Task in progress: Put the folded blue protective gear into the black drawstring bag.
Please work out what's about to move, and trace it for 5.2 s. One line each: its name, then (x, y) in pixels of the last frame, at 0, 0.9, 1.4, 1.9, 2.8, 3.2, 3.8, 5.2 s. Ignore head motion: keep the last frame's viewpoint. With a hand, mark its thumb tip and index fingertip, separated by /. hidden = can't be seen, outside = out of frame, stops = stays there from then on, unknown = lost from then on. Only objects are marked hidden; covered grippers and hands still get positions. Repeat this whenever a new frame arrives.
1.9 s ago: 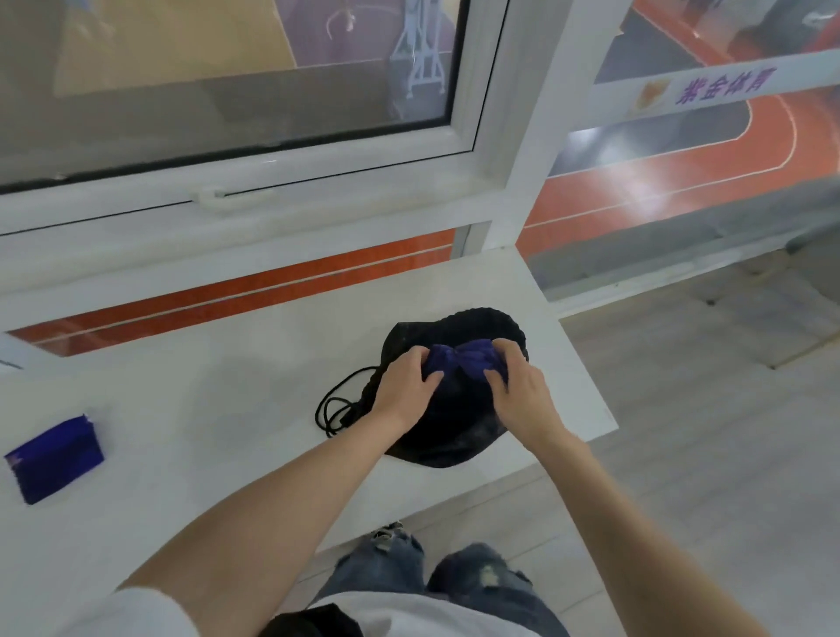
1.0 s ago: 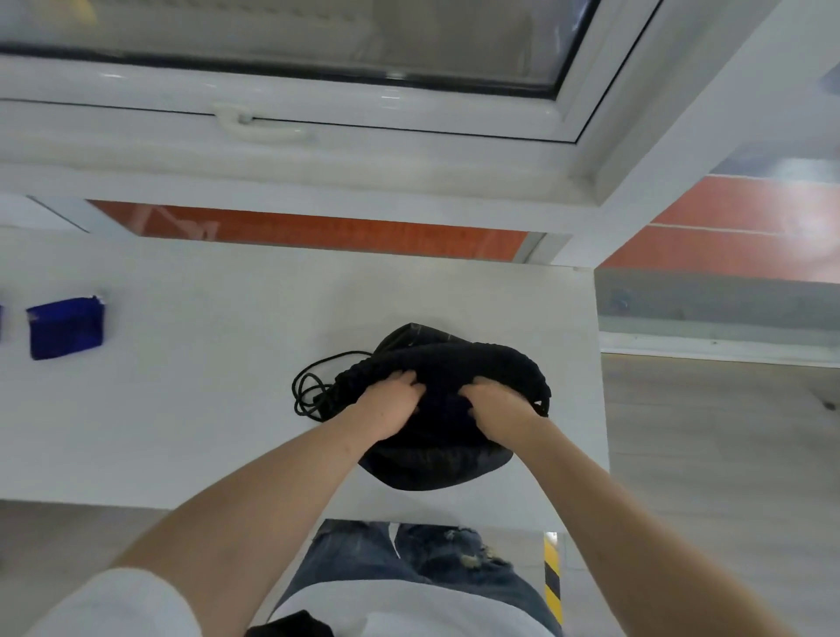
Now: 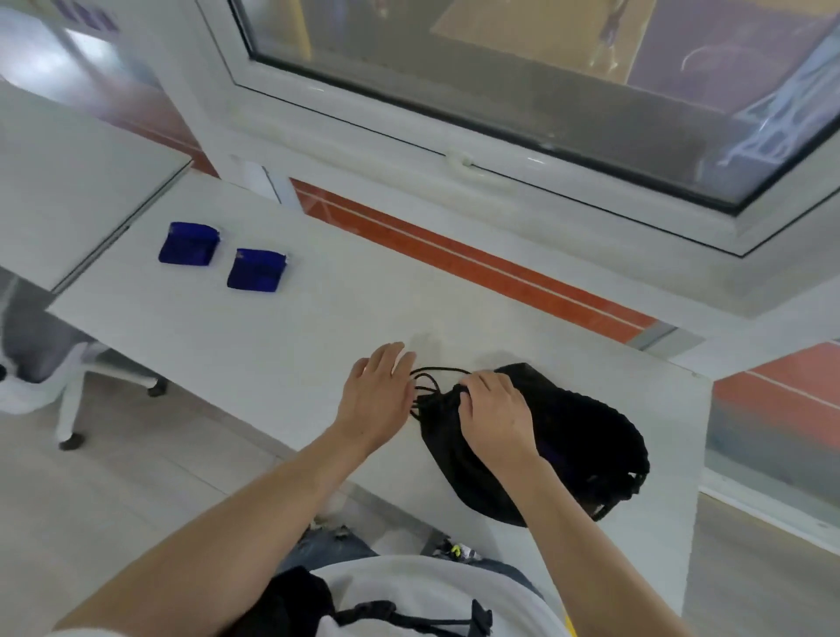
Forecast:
folded blue guard with white edge: (256, 269) (256, 269) (256, 269) (248, 272) (227, 297) (224, 301) (303, 416) (559, 449)
folded blue guard with white edge: (189, 244) (189, 244) (189, 244) (197, 248) (191, 277) (201, 280) (303, 375) (521, 407)
left hand: (406, 381)/(407, 357) (165, 314)/(167, 297) (158, 265)/(164, 252) (183, 242)/(189, 215) (182, 270)/(183, 253) (184, 261)/(198, 258) (286, 355)/(307, 346) (503, 398)/(508, 394)
right hand: (470, 397)/(467, 388) (221, 299)/(226, 291) (230, 256)/(233, 245) (239, 273)/(256, 249) (225, 289)/(244, 280) (236, 295)/(247, 288) (324, 418)/(341, 405) (581, 438)/(572, 425)

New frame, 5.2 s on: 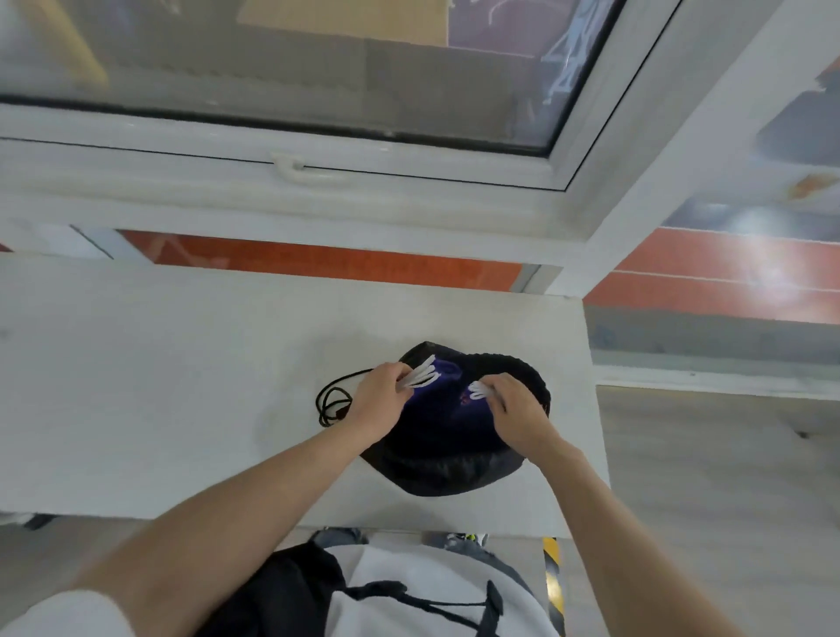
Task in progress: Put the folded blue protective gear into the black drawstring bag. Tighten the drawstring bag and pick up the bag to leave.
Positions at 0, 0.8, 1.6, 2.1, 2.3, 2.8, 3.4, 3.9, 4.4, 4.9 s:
black drawstring bag: (446, 427) (446, 427) (453, 420) (456, 419) (449, 423) (444, 422) (436, 376) (434, 392) (428, 397) (428, 399)
folded blue guard with white edge: (475, 411) (471, 392) (500, 408) (496, 406) (496, 406) (496, 406) (476, 374) hidden hidden hidden
folded blue guard with white edge: (430, 387) (443, 380) (439, 406) (420, 415) (423, 412) (430, 412) (434, 396) hidden hidden hidden
left hand: (412, 385)/(416, 380) (433, 374)/(439, 365) (383, 377)/(387, 376) (383, 378)/(386, 375) (376, 376)/(379, 375) (382, 374)/(379, 394) (358, 309)/(371, 325) (312, 316)/(322, 354) (272, 317)/(268, 358) (349, 338)/(342, 369)
right hand: (490, 393)/(481, 384) (452, 382)/(448, 355) (455, 410)/(448, 397) (440, 422)/(432, 399) (456, 409)/(448, 392) (528, 393)/(531, 400) (532, 326)/(526, 346) (569, 330)/(567, 376) (594, 342)/(597, 369) (529, 347)/(536, 370)

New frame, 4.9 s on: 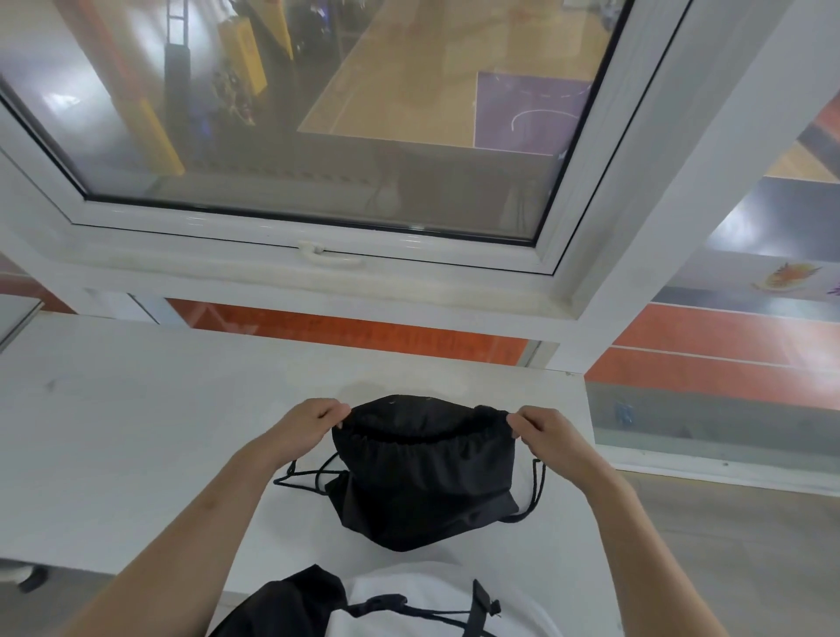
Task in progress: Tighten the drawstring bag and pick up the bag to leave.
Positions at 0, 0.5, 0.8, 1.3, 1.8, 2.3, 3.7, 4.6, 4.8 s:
black drawstring bag: (423, 469) (423, 466) (419, 467) (412, 458) (409, 451) (395, 465) hidden hidden hidden
left hand: (345, 401)/(337, 430) (356, 421)/(349, 443) (346, 382)/(326, 414) (276, 374)/(267, 388) (325, 423)/(296, 436) (315, 427)/(296, 455) unknown
right hand: (513, 417)/(521, 442) (528, 431)/(526, 445) (494, 404)/(525, 428) (559, 386)/(576, 419) (499, 384)/(496, 398) (391, 404)/(399, 367) unknown

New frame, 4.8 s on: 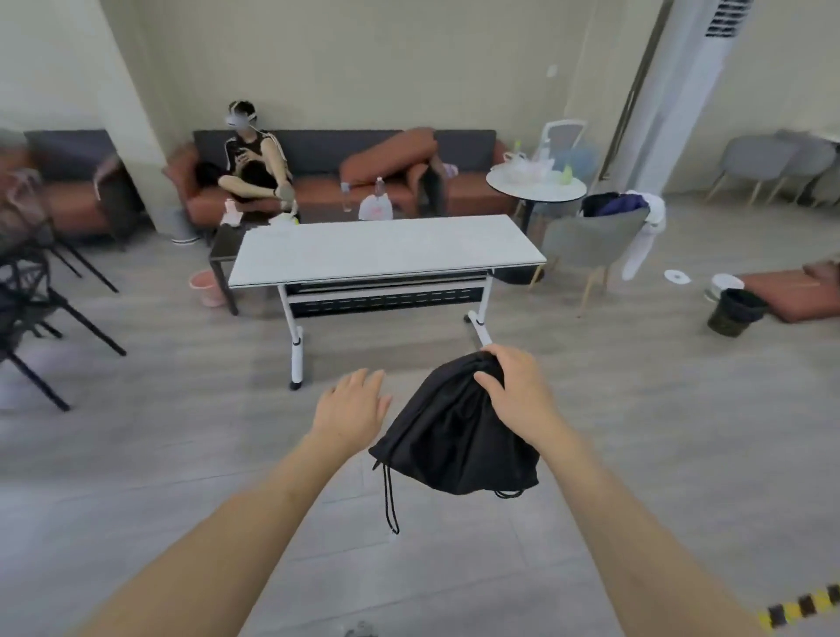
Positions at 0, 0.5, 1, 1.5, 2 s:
black drawstring bag: (457, 428) (426, 273) (424, 188) (420, 162) (412, 195)
left hand: (386, 395)/(379, 374) (380, 263)/(374, 255) (382, 190)/(379, 185) (388, 166)/(383, 163) (390, 180)/(386, 179)
right hand: (479, 371)/(480, 354) (443, 231)/(443, 225) (438, 147)/(435, 144) (427, 134)/(426, 131) (412, 178)/(411, 176)

